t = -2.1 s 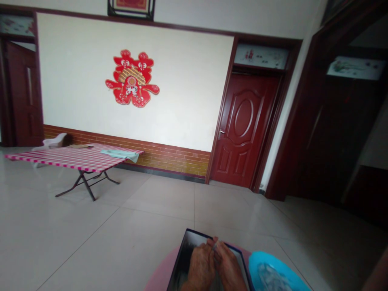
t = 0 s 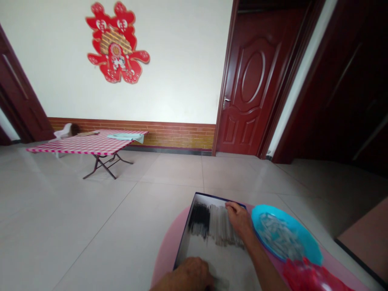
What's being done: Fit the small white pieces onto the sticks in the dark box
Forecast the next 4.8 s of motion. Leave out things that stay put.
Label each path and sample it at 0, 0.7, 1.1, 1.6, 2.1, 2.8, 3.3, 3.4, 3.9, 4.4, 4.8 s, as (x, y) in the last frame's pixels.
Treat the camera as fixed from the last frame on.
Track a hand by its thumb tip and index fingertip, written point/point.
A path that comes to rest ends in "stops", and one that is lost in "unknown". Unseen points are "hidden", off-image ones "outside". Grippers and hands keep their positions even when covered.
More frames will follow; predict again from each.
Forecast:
right hand: (228, 207)/(225, 205) (209, 223)/(206, 219) (212, 220)/(210, 217) (213, 219)/(210, 215) (219, 217)/(214, 216) (219, 212)/(216, 203) (216, 216)/(211, 216) (216, 218)/(212, 218) (214, 223)/(212, 217) (217, 220)/(213, 217) (216, 220)/(213, 215)

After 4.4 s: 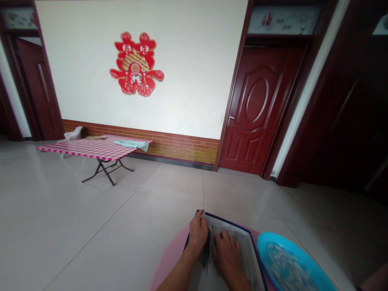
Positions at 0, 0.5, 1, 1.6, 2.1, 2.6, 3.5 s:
thin dark stick: hidden hidden hidden (224, 217) (238, 225) (231, 223) (212, 227)
left hand: (204, 218)/(205, 210) (203, 218)/(204, 211) (205, 217)/(206, 211) (210, 221)/(211, 218) (219, 231)/(224, 226) (224, 232)/(231, 226) (209, 212)/(212, 213)
right hand: (219, 245)/(215, 241) (217, 244)/(214, 238) (216, 242)/(213, 242) (224, 224)/(222, 225) (239, 224)/(239, 222) (227, 225)/(225, 222) (218, 237)/(212, 235)

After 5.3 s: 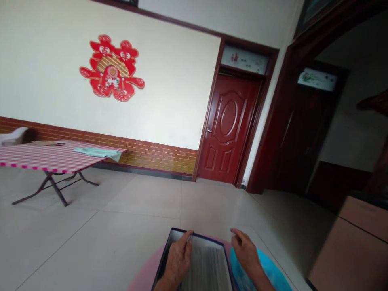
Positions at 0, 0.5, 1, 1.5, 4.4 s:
clear pen-like stick: (187, 240) (194, 240) (193, 241) (197, 243) (197, 242)
left hand: (190, 239)/(193, 233) (194, 241)/(200, 235) (194, 244)/(198, 236) (192, 244)/(194, 254) (196, 248)/(202, 241)

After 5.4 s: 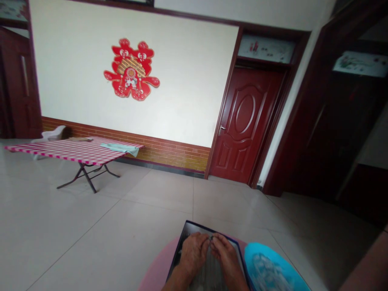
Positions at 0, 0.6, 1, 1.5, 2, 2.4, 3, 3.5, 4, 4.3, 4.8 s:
right hand: (213, 239)/(211, 236) (213, 238)/(210, 241) (215, 238)/(213, 241) (214, 241)/(213, 247) (215, 241)/(212, 244) (217, 239)/(213, 243) (217, 239)/(213, 243) (217, 239)/(213, 244) (217, 239)/(213, 245) (217, 238)/(213, 246) (216, 238)/(214, 249)

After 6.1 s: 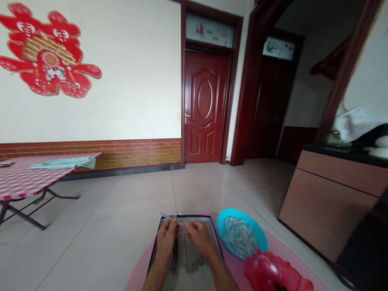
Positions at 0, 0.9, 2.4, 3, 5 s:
clear pen-like stick: (173, 221) (179, 224) (189, 225) (186, 229) (187, 228)
left hand: (178, 217)/(179, 222) (180, 224)/(182, 222) (186, 228)/(191, 222) (186, 232)/(192, 230) (187, 232)/(191, 225)
right hand: (186, 221)/(187, 232) (216, 217)/(210, 217) unknown

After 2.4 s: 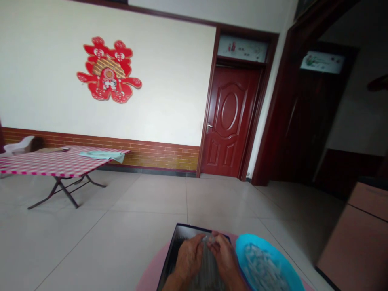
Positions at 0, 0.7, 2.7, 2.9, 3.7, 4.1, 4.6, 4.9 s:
clear pen-like stick: (204, 240) (202, 244) (202, 243) (203, 244) (204, 245) (204, 242) outside outside
left hand: (202, 243)/(207, 237) (201, 248)/(207, 247) (201, 248)/(206, 241) (204, 243)/(205, 255) (203, 248)/(208, 255) (201, 247)/(205, 248) (195, 258)/(200, 262) (190, 249)/(194, 249)

